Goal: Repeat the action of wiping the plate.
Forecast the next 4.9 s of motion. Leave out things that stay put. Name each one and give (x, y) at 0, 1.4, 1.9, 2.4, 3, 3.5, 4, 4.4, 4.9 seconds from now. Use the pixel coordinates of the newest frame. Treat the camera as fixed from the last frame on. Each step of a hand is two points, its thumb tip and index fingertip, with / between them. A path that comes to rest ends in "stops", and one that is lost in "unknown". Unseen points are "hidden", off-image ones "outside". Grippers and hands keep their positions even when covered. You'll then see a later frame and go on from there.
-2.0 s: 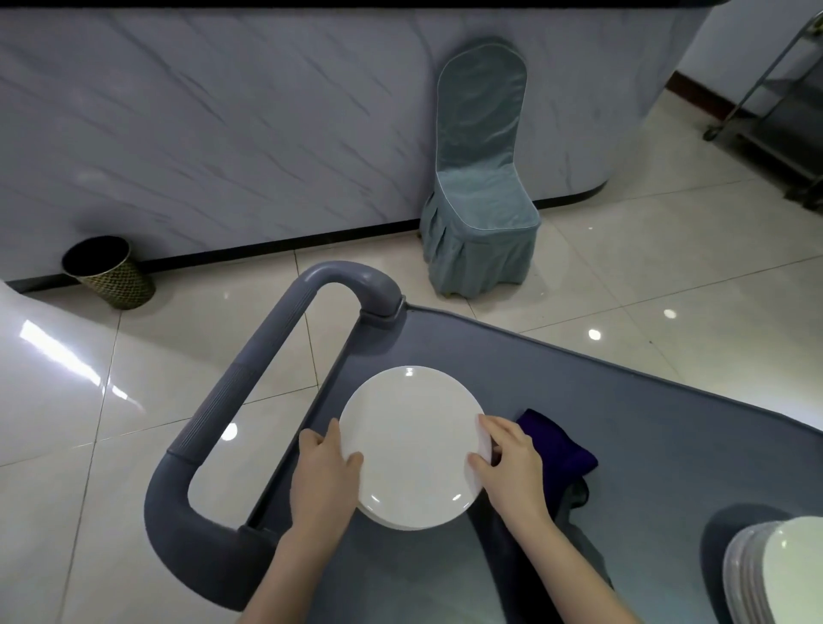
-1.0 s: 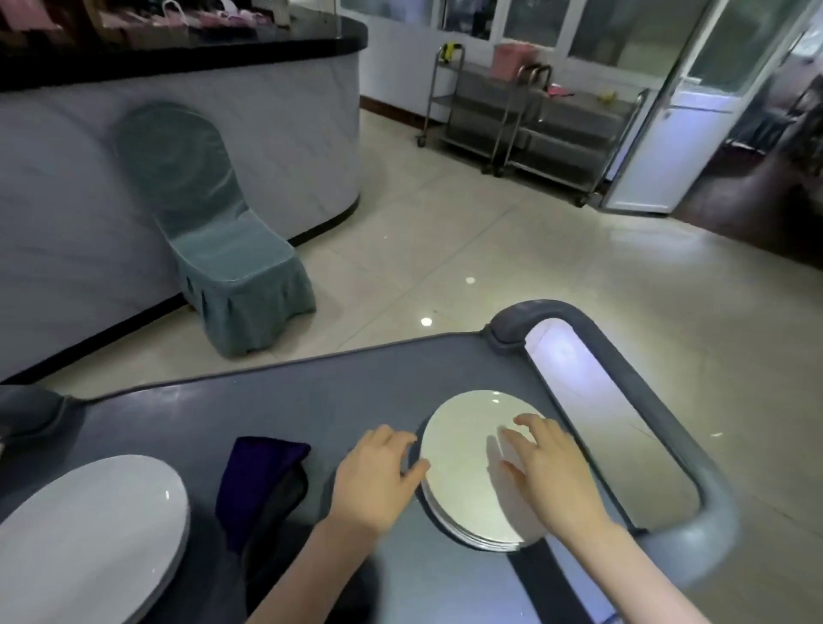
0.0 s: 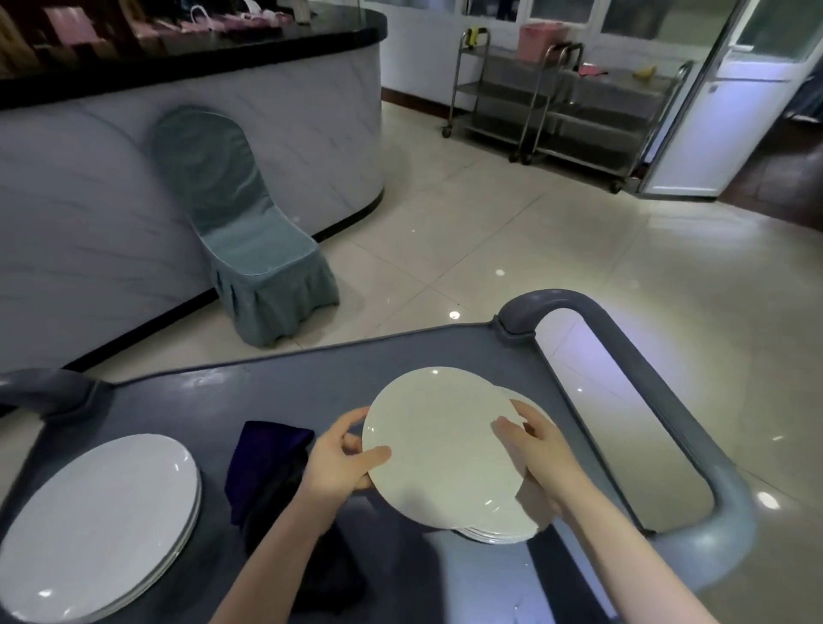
white round plate: (444, 446) (365, 471) (354, 441) (348, 429) (348, 412) (354, 422) (371, 439) (317, 397) (361, 436)
purple and gray cloth: (273, 486) (254, 484) (268, 483) (299, 482) (286, 497) (270, 504) (277, 482) (279, 503) (252, 488)
left hand: (385, 454)/(380, 415) (226, 390)/(215, 391) (316, 479)/(316, 468) (347, 532)/(368, 496) (341, 572)/(374, 503) (294, 481)/(301, 422) (317, 438)/(316, 382) (354, 512)/(362, 450) (314, 480)/(318, 414)
right hand: (496, 423)/(490, 407) (396, 411)/(407, 433) (396, 400)/(413, 433) (404, 410)/(398, 446) (405, 383)/(396, 413) (400, 373)/(392, 405) (376, 395)/(373, 412) (376, 402)/(350, 429) (392, 381)/(384, 410)

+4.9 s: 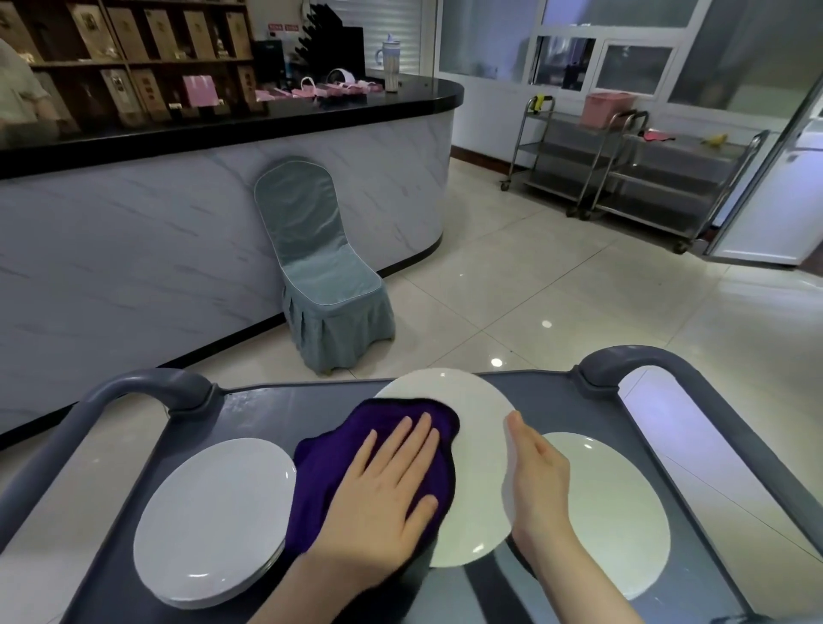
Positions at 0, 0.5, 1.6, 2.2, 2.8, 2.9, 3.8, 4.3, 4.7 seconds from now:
white round plate: (460, 466) (472, 502) (455, 500) (446, 496) (441, 510) (445, 503) (438, 498) (420, 427) (439, 497)
purple and gray cloth: (366, 499) (388, 496) (373, 480) (365, 499) (360, 509) (361, 507) (356, 508) (369, 512) (366, 495)
left hand: (428, 500)/(432, 438) (451, 449)/(448, 384) (408, 427)/(401, 437) (390, 416)/(392, 430) (410, 428)/(400, 442) (405, 428)/(402, 441) (389, 425)/(389, 437) (350, 414)/(366, 430) (405, 426)/(402, 437)
right hand: (509, 415)/(494, 442) (475, 425)/(459, 454) (458, 414)/(461, 440) (470, 413)/(480, 447) (433, 424)/(439, 442) (440, 418)/(444, 441) (458, 418)/(456, 441) (487, 402)/(471, 416) (430, 418)/(453, 442)

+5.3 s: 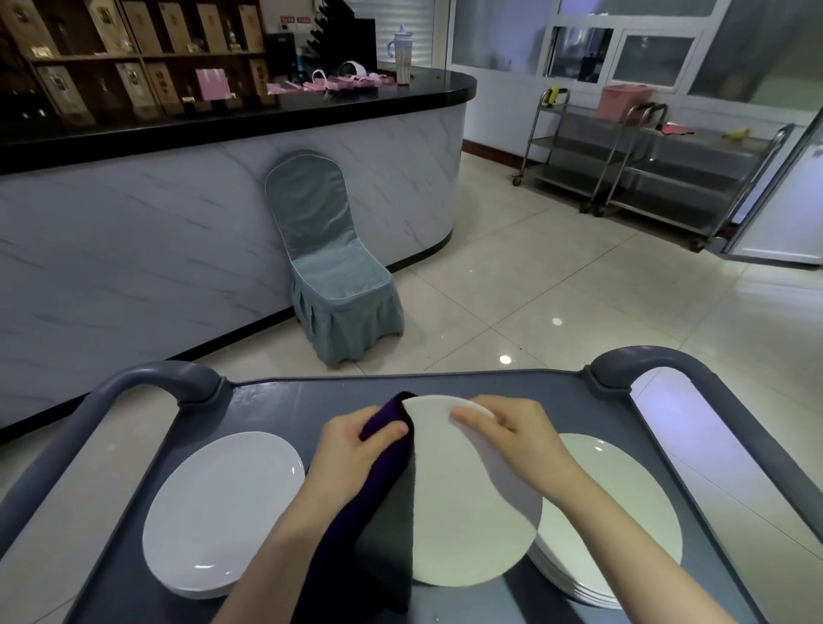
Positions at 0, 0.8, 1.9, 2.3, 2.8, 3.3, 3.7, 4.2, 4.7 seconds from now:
white round plate: (453, 490) (452, 498) (415, 436) (415, 437) (416, 409) (456, 455) (467, 463) (470, 476) (463, 498)
purple and gray cloth: (370, 508) (370, 504) (374, 516) (335, 501) (376, 485) (377, 456) (376, 458) (380, 472) (377, 457)
left hand: (399, 422)/(403, 432) (399, 424)/(401, 437) (351, 432)/(363, 447) (347, 399)/(359, 413) (385, 377)/(397, 364) (437, 404)/(421, 349) (447, 416)/(438, 360) (443, 420)/(437, 365) (448, 429)/(459, 374)
right hand: (455, 405)/(477, 437) (443, 408)/(488, 431) (487, 421)/(473, 441) (444, 494)/(419, 468) (428, 439)/(406, 423) (458, 404)/(429, 420) (465, 395)/(440, 414) (470, 410)/(442, 432) (485, 412)/(455, 421)

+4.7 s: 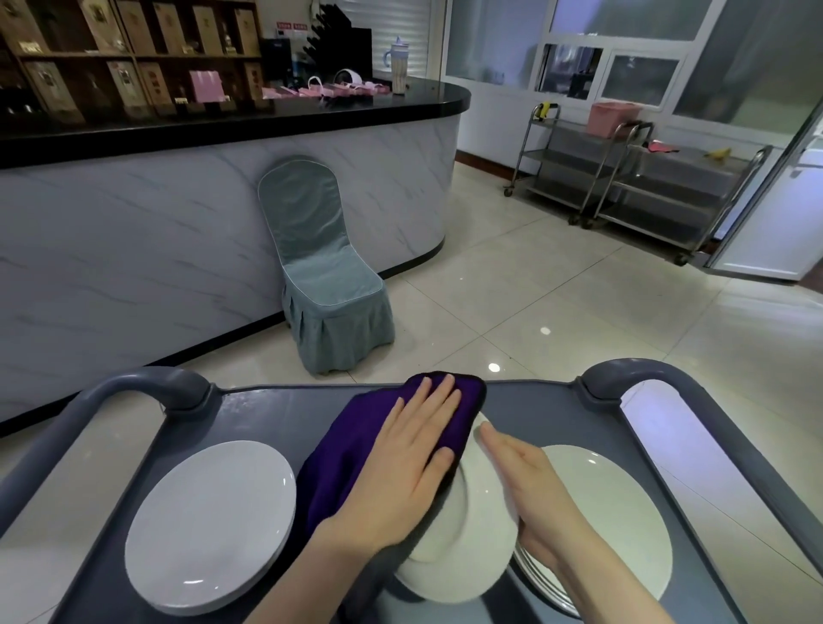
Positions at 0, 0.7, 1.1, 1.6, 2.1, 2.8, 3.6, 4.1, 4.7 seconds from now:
white round plate: (460, 512) (452, 485) (452, 424) (438, 407) (429, 404) (442, 458) (452, 442) (452, 437) (306, 479)
purple and gray cloth: (373, 470) (362, 477) (377, 498) (379, 498) (374, 502) (371, 495) (365, 497) (341, 486) (347, 506)
left hand: (445, 442)/(457, 386) (415, 451)/(420, 397) (438, 511)/(444, 447) (461, 519)/(474, 447) (449, 511)/(458, 446) (446, 470)/(448, 412) (436, 504)/(430, 435) (387, 457)/(391, 432) (251, 486)/(238, 451)
right hand: (483, 425)/(452, 433) (495, 415)/(468, 423) (519, 400)/(486, 398) (481, 411)/(453, 415) (460, 423)/(433, 421) (466, 436)/(437, 428) (494, 410)/(464, 413) (471, 408)/(469, 450) (288, 513)/(290, 468)

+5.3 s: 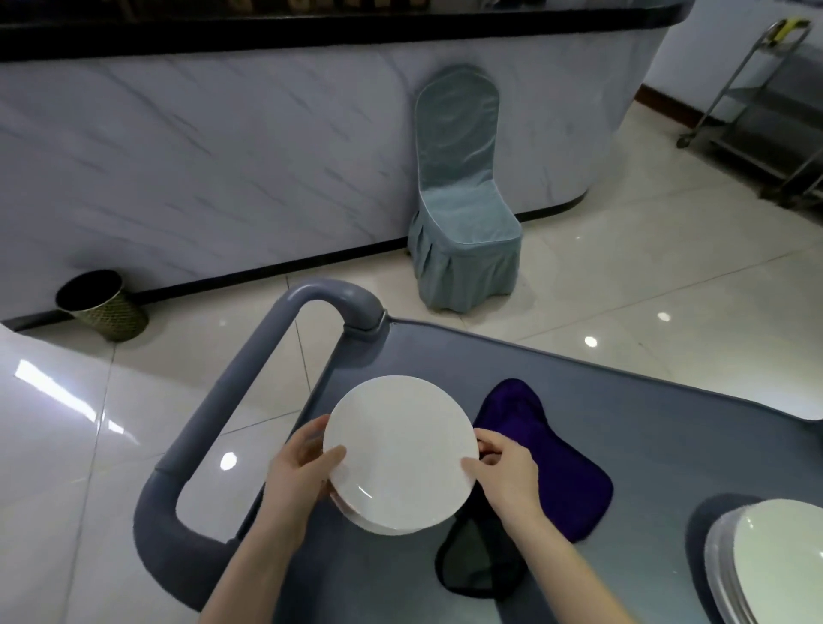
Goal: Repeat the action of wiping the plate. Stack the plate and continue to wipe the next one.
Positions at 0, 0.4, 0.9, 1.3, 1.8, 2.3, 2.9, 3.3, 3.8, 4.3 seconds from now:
white round plate: (787, 566) (787, 566) (787, 566) (787, 566) (758, 588) (744, 574) (636, 528) (689, 547) (687, 557) (684, 559)
purple and gray cloth: (530, 482) (530, 482) (530, 482) (530, 482) (530, 482) (530, 482) (530, 482) (513, 466) (511, 468) (552, 534)
left hand: (341, 454)/(334, 420) (326, 460)/(333, 427) (397, 448)/(407, 430) (688, 531)/(669, 519) (766, 594)/(759, 541) (741, 585)/(750, 527) (603, 523)/(615, 488) (602, 554)/(586, 517) (539, 531)/(536, 466) (597, 554)/(593, 561)
right hand: (467, 467)/(459, 439) (464, 463)/(460, 429) (519, 462)/(517, 442) (782, 574)/(790, 556) outside outside (778, 564)/(759, 537) outside/(821, 545) outside outside

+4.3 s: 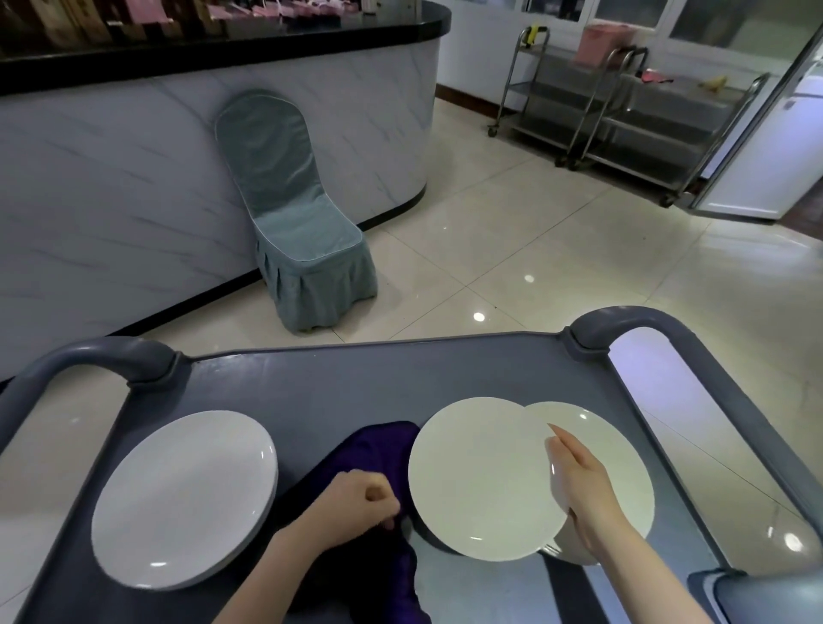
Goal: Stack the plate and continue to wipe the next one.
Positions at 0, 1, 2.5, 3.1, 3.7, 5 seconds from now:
white round plate: (489, 479) (467, 472) (446, 458) (439, 473) (429, 475) (426, 493)
purple and gray cloth: (363, 508) (409, 501) (407, 468) (397, 467) (389, 463) (383, 468)
left hand: (393, 509)/(392, 516) (453, 490)/(474, 478) (454, 445)/(444, 382) (452, 449)/(454, 393) (447, 446)/(445, 389) (475, 456)/(471, 392)
right hand: (552, 443)/(539, 425) (530, 431)/(514, 459) (511, 416)/(505, 452) (500, 428)/(475, 449) (497, 428)/(473, 451) (492, 431)/(467, 441)

